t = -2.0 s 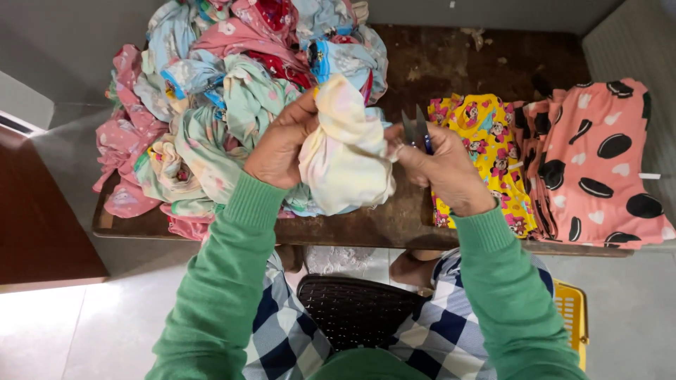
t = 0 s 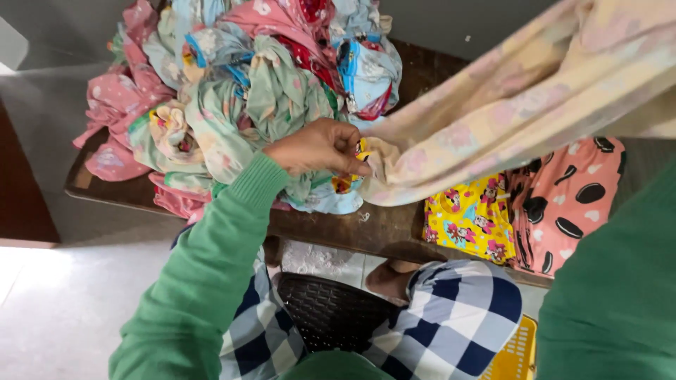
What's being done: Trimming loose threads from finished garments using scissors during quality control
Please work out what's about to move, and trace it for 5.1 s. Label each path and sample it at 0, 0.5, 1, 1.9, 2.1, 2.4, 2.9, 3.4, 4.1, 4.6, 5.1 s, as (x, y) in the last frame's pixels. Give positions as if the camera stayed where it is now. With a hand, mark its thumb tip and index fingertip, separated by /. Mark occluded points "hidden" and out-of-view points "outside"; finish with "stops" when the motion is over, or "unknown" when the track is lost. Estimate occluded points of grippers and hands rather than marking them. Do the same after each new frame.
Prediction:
yellow cartoon-print garment with pale inside: (518, 111) (523, 106) (503, 133) (426, 167) (426, 174) (426, 178) (416, 173) (418, 174) (405, 165) (402, 160) (407, 160)
dark blue thread snips: hidden hidden (633, 139) (465, 140) (472, 142) (457, 145) (469, 140) (480, 142) (443, 160) (437, 170) (440, 172)
left hand: (369, 170)/(354, 157) (367, 140)/(369, 131) (336, 114)/(327, 114) (407, 135)/(401, 137) (416, 139)/(411, 138) (419, 133)/(417, 132) (426, 140)/(426, 134) (424, 139)/(426, 135) (402, 113)/(404, 108) (407, 116)/(403, 103) (413, 123)/(411, 107)

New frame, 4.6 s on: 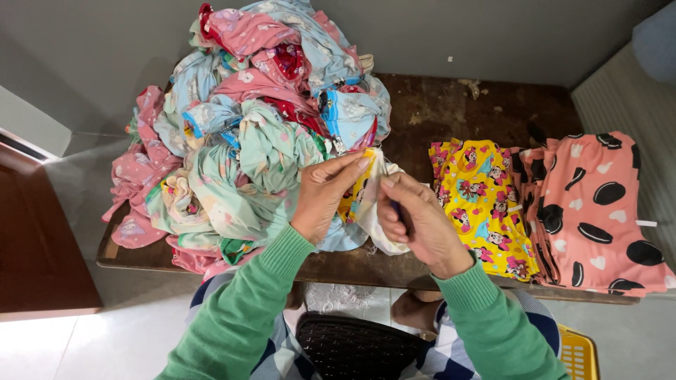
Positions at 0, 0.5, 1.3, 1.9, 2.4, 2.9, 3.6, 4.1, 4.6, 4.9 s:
yellow cartoon-print garment with pale inside: (370, 203) (373, 203) (382, 213) (380, 211) (379, 216) (382, 208) (381, 218) (383, 218) stops
dark blue thread snips: (399, 211) (402, 212) (409, 206) (408, 197) (398, 194) (395, 218) (401, 194) (403, 195) (432, 208) (418, 193)
left hand: (366, 163)/(362, 150) (372, 168)/(369, 153) (381, 182)/(384, 168) (365, 170)/(368, 163) (366, 180)/(372, 176) (364, 179)/(369, 174) (367, 185)/(373, 179) (370, 185)/(377, 178) (368, 185)/(374, 181) (374, 190)/(380, 186)
right hand: (384, 180)/(381, 193) (385, 181)/(386, 198) (395, 177)/(388, 194) (387, 215)/(391, 206) (380, 200)/(389, 199) (381, 222)/(384, 224) (383, 203)/(393, 202) (384, 199)/(392, 203) (397, 222)/(396, 195) (389, 212)/(394, 198)

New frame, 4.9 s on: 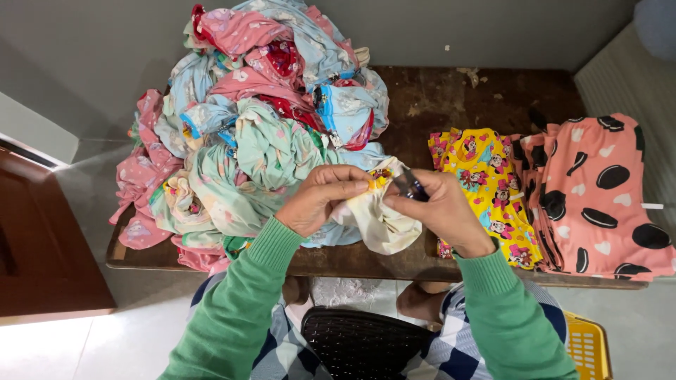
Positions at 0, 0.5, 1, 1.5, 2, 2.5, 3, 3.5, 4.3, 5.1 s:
yellow cartoon-print garment with pale inside: (380, 211) (380, 213) (379, 213) (380, 214) (386, 206) (363, 233) (361, 248) (295, 337) (372, 325) (421, 372)
dark blue thread snips: (410, 186) (402, 189) (393, 187) (394, 191) (442, 151) (399, 176) (415, 197) (415, 237) (422, 243) (422, 243)
left hand: (366, 184)/(372, 180) (366, 180)/(373, 175) (364, 180)/(372, 172) (361, 180)/(370, 174) (357, 189)/(367, 187) (364, 239)/(373, 239) (352, 216)/(358, 211) (267, 282)/(269, 276) (391, 334)/(386, 325) outside
right hand: (382, 206)/(386, 191) (386, 199)/(393, 194) (386, 200)/(394, 210) (381, 204)/(387, 212) (427, 167)/(429, 171) (382, 183)/(388, 179) (377, 214)/(390, 215) (420, 253)/(428, 238) (373, 317)/(367, 315) (419, 321)/(367, 302)

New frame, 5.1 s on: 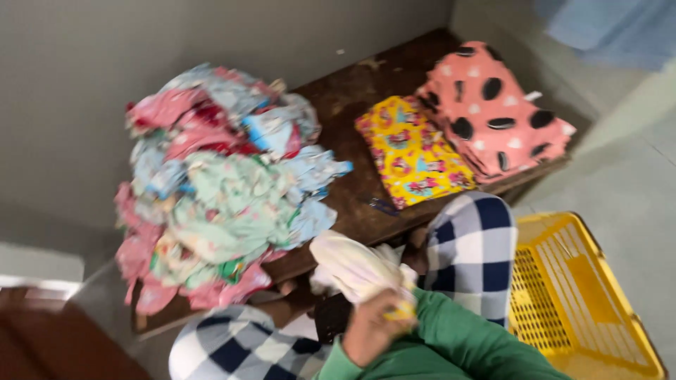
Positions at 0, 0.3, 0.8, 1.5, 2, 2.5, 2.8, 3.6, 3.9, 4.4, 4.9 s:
yellow cartoon-print garment with pale inside: (361, 272) (357, 274) (340, 283) (322, 283) (319, 263) (319, 253) (327, 263) (348, 275) (345, 271) (338, 288) (299, 313)
left hand: (405, 325)/(405, 309) (400, 318)/(404, 304) (391, 323)/(399, 307) (245, 292)/(260, 290) (290, 269)/(299, 263) (315, 263)/(307, 253) (318, 256)/(320, 252) (406, 317)/(400, 287) (359, 297)/(357, 290) (330, 278)/(332, 265) (203, 243)/(211, 236)
right hand: (343, 237)/(311, 245) (341, 236)/(294, 265) (320, 267)/(315, 274) (389, 242)/(393, 232) (353, 276)/(347, 268) (343, 250)/(342, 260) (354, 245)/(354, 250) (343, 259)/(342, 260) (342, 251)/(339, 249) (353, 282)/(345, 272) (436, 312)/(422, 304)

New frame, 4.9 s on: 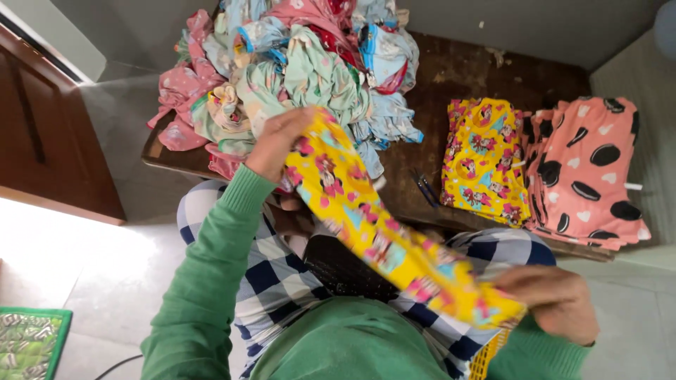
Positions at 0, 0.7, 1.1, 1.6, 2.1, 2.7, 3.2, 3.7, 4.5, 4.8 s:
yellow cartoon-print garment with pale inside: (380, 234) (374, 238) (392, 238) (390, 232) (370, 246) (391, 235) (403, 232) (410, 232) (393, 234) (399, 229)
left hand: (319, 112)/(324, 112) (409, 202)/(400, 219) (411, 200)/(412, 211) (394, 190)/(393, 204) (417, 218)/(416, 223) (401, 197)/(409, 204) (378, 193)/(380, 201) (369, 191)/(369, 200) (372, 183)/(375, 193) (362, 175)/(354, 185)
right hand: (533, 312)/(507, 296) (438, 223)/(431, 223) (469, 220)/(462, 225) (486, 217)/(478, 218) (424, 240)/(423, 223) (465, 211)/(459, 212) (498, 204)/(492, 208) (532, 213)/(524, 223) (482, 221)/(488, 227) (499, 223)/(492, 215)

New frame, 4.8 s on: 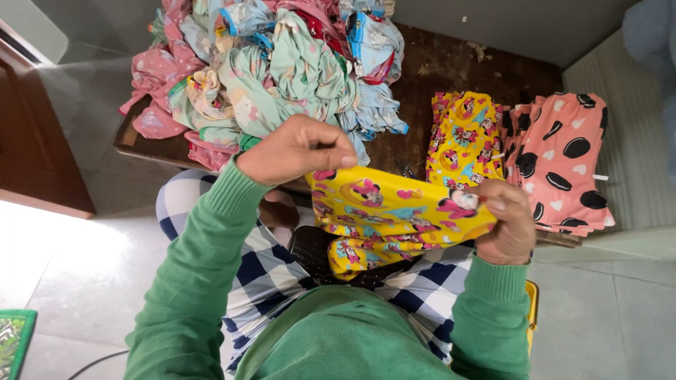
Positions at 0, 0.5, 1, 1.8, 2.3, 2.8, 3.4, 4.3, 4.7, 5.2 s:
yellow cartoon-print garment with pale inside: (393, 216) (421, 124) (433, 98) (374, 97) (389, 151) (381, 112) (401, 112) (395, 114) (415, 101) (403, 113)
dark blue thread snips: (408, 172) (408, 172) (408, 172) (405, 174) hidden hidden (459, 67) (436, 88) (481, 57) (446, 96)
left hand: (360, 161)/(351, 172) (327, 120)/(324, 131) (294, 145)/(297, 152) (391, 48)/(402, 26) (389, 134)/(405, 104) (367, 80)/(377, 93) (396, 81)/(400, 83) (412, 74)/(414, 79) (425, 105)/(424, 109) (420, 92)/(425, 92)
right hand: (486, 210)/(479, 203) (541, 60)/(533, 35) (564, 35)/(562, 30) (404, 173)/(407, 163) (364, 131)/(368, 127) (369, 97)/(365, 97) (439, 96)/(439, 93) (410, 98)/(423, 94) (453, 77)/(457, 77) (419, 110)/(420, 101)

